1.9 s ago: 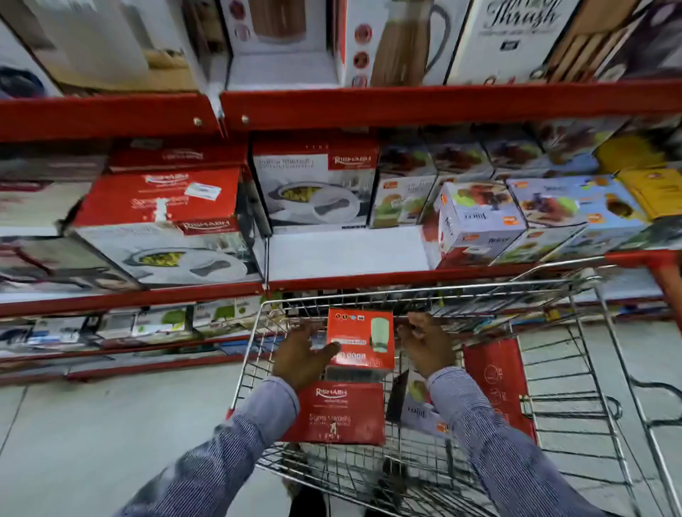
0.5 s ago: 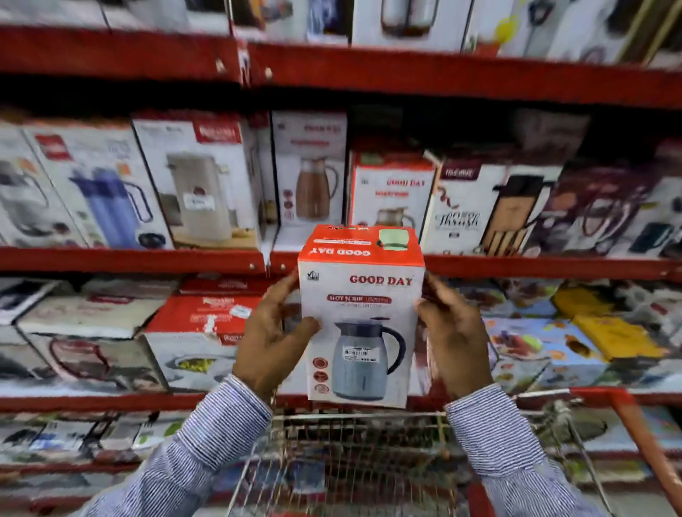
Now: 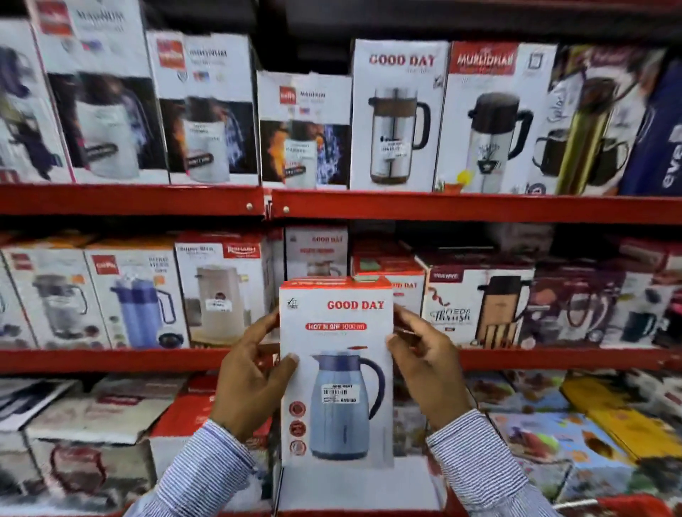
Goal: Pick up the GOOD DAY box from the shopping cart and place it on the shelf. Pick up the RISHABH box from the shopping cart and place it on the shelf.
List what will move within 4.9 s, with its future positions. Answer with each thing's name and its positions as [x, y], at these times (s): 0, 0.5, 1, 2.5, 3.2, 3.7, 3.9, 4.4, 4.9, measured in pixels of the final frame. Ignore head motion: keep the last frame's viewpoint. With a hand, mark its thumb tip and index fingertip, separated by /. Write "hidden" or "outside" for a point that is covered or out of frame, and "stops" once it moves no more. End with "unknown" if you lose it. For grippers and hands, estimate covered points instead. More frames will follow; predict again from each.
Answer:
white and red GOOD DAY box with blue jug picture: [337, 371] [300, 304] [312, 290] stops
red and white RISHABH casserole box: outside outside outside outside outside outside [351, 485] [348, 397] [344, 425]
left hand: [298, 358]/[285, 310] [261, 301]/[253, 260] [280, 289]/[271, 254] outside/[314, 489] outside outside [303, 480]/[280, 447] [285, 374]/[269, 341] [305, 415]/[284, 389]
right hand: [391, 336]/[390, 306] [343, 292]/[348, 257] [349, 278]/[356, 251] outside/[389, 488] outside outside [425, 480]/[417, 443] [423, 380]/[418, 351] [403, 399]/[402, 400]

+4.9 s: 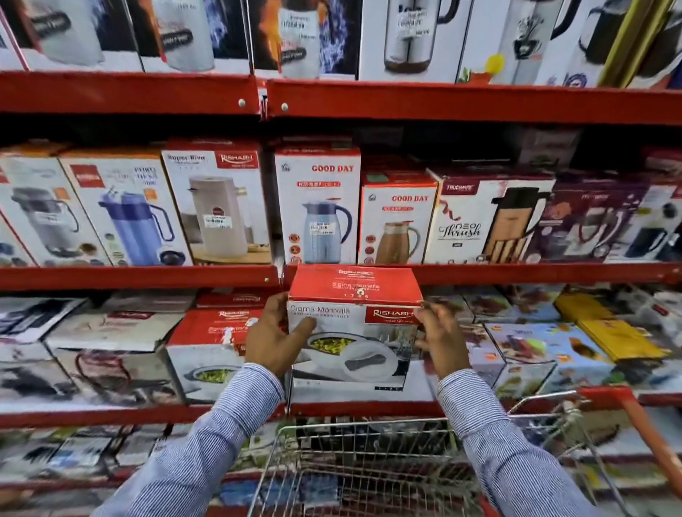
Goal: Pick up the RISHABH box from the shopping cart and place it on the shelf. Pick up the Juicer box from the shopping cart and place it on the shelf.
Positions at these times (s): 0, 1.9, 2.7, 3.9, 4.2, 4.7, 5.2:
red and white RISHABH casserole box: [353, 328] [333, 349] stops
small lavender Juicer box: hidden outside [432, 408] [439, 381] [428, 360] [420, 355] [420, 348]
left hand: [315, 320]/[293, 298] outside [409, 411]/[393, 385] [427, 378]/[415, 380] [419, 369]/[406, 366] [406, 367]/[397, 356] [414, 371]/[405, 356]
right hand: [411, 305]/[410, 306] outside [471, 387]/[465, 371] [470, 378]/[468, 365] [459, 367]/[460, 354] [447, 363]/[448, 352] [441, 370]/[440, 349]

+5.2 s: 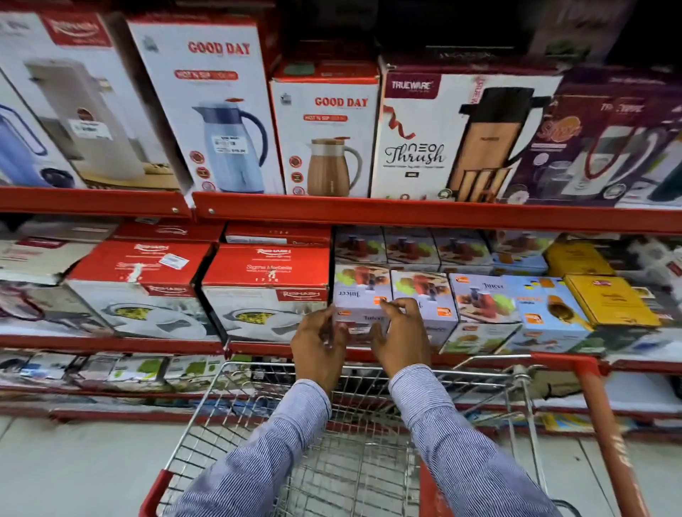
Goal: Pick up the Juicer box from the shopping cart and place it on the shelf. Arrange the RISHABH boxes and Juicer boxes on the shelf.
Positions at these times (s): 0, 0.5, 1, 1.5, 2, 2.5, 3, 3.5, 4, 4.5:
left hand: [341, 326]/[335, 309] [217, 307]/[201, 295] [218, 307]/[203, 294] [218, 307]/[203, 293] [224, 307]/[197, 294] [344, 336]/[338, 317] [364, 332]/[345, 319] [366, 332]/[342, 311] [366, 333]/[336, 311] [375, 331]/[336, 307]
right hand: [375, 326]/[382, 302] [309, 295]/[330, 277] [315, 293]/[320, 290] [321, 298]/[318, 298] [319, 299]/[320, 297] [384, 310]/[399, 289] [366, 319]/[387, 264] [363, 311]/[378, 282] [354, 291]/[385, 266] [368, 271]/[391, 266]

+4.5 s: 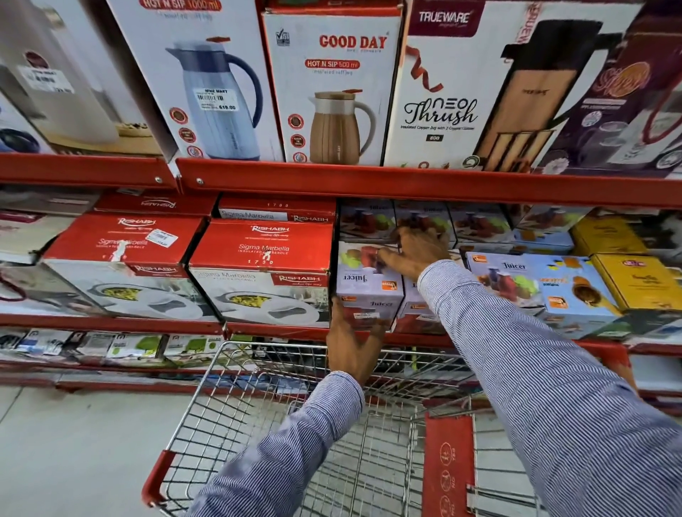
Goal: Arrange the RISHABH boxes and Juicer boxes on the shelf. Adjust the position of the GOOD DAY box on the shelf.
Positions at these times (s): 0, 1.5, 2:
small lavender Juicer box: [368, 280] [325, 303] [325, 303]
left hand: [386, 317]/[341, 289] [196, 199]/[146, 119] [154, 118]/[125, 81]
right hand: [377, 250]/[402, 243] [225, 141]/[268, 84] [216, 34]/outside

